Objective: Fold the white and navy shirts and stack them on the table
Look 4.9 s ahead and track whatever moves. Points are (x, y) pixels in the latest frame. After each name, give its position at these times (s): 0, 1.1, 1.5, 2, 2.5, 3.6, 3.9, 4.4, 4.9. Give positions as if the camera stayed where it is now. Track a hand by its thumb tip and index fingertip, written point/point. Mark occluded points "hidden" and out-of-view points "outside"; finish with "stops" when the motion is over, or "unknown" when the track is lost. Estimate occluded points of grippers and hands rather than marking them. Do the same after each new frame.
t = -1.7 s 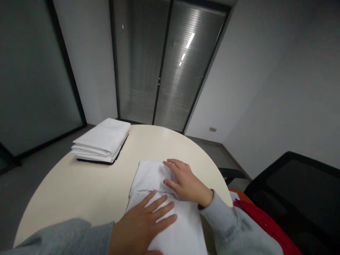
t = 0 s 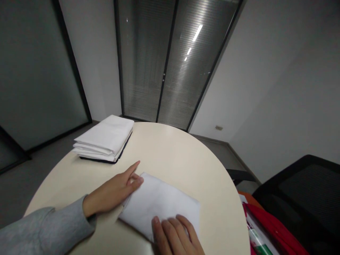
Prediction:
white shirt: (162, 207) (161, 200) (161, 200) (154, 223) (131, 209) (149, 207) (149, 212) (162, 200) (204, 157)
left hand: (141, 178)/(140, 163) (165, 199)/(173, 180) (159, 207)/(167, 182) (147, 187)/(151, 175) (135, 164)/(142, 154) (145, 178)/(150, 179) (144, 182)/(146, 173) (141, 168)/(140, 158) (143, 179)/(147, 164)
right hand: (164, 231)/(156, 220) (163, 213)/(158, 195) (166, 202)/(167, 180) (164, 201)/(163, 183) (161, 201)/(157, 185) (157, 209)/(150, 196) (156, 206)/(153, 194) (171, 195)/(170, 190) (205, 154)/(212, 146)

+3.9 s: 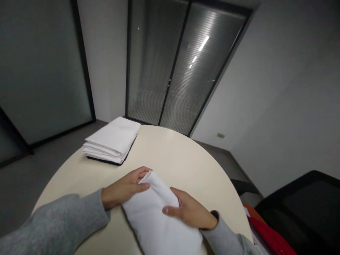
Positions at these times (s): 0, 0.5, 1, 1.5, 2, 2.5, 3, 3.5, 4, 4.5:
white shirt: (160, 218) (169, 207) (209, 164) stops
white shirt: (114, 137) (114, 137) (114, 137) (114, 137) (114, 126) (170, 175) (169, 176) (163, 173) (160, 177) (158, 172)
left hand: (154, 187)/(154, 177) (150, 173)/(148, 162) (150, 183)/(154, 168) (122, 154)/(120, 138) (112, 119)/(109, 117) (156, 152)/(153, 150) (157, 173)/(161, 173) (168, 170)/(171, 163) (171, 174)/(169, 168) (171, 139)/(172, 134)
right hand: (164, 212)/(160, 200) (178, 201)/(175, 197) (209, 162)/(217, 154) (199, 163)/(202, 156) (185, 170)/(184, 160) (195, 169)/(187, 166) (193, 164)/(184, 166) (186, 182)/(185, 167) (179, 187)/(179, 172) (161, 209)/(163, 181)

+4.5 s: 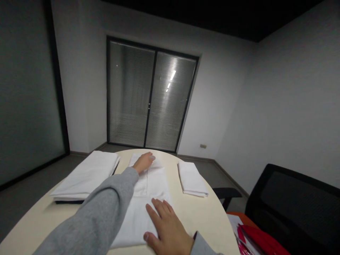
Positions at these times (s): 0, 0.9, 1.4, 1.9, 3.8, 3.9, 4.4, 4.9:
white shirt: (144, 198) (146, 197) (144, 208) (144, 204) (152, 200) (152, 199) (144, 202) (138, 209)
left hand: (153, 159)/(154, 154) (165, 172)/(159, 164) (159, 174)/(158, 168) outside/(147, 231) (162, 170)/(156, 168) (180, 180)/(172, 176) (175, 180)/(178, 170) (178, 177)/(179, 179)
right hand: (147, 239)/(147, 205) (154, 215)/(154, 199) unknown

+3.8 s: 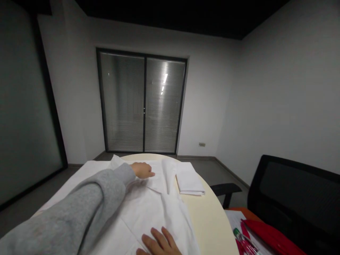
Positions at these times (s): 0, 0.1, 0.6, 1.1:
white shirt: (146, 205) (146, 204) (137, 209) (132, 217)
left hand: (155, 174)/(150, 173) (174, 182)/(167, 179) (170, 182)/(172, 172) (172, 179)/(174, 181)
right hand: outside/(138, 250) outside/(138, 251) (190, 235)/(189, 215) (196, 242)/(192, 230)

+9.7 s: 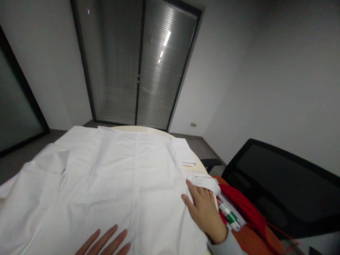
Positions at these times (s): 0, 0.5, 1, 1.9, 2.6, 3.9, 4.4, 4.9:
white shirt: (122, 195) (120, 194) (119, 196) (121, 194) (130, 210) (123, 190) (121, 193) (126, 204)
right hand: (186, 195)/(188, 180) (183, 195)/(183, 180) (155, 240)/(152, 213) (154, 237)/(151, 213) (183, 219)/(177, 195) (201, 225)/(199, 212) unknown

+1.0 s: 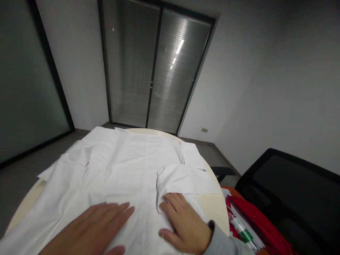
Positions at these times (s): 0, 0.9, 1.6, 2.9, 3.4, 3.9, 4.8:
white shirt: (130, 191) (132, 190) (140, 205) (133, 187) (131, 190) (136, 200) (136, 200)
right hand: (161, 239)/(159, 213) (160, 236)/(158, 213) (189, 224)/(184, 200) (209, 234)/(207, 221) unknown

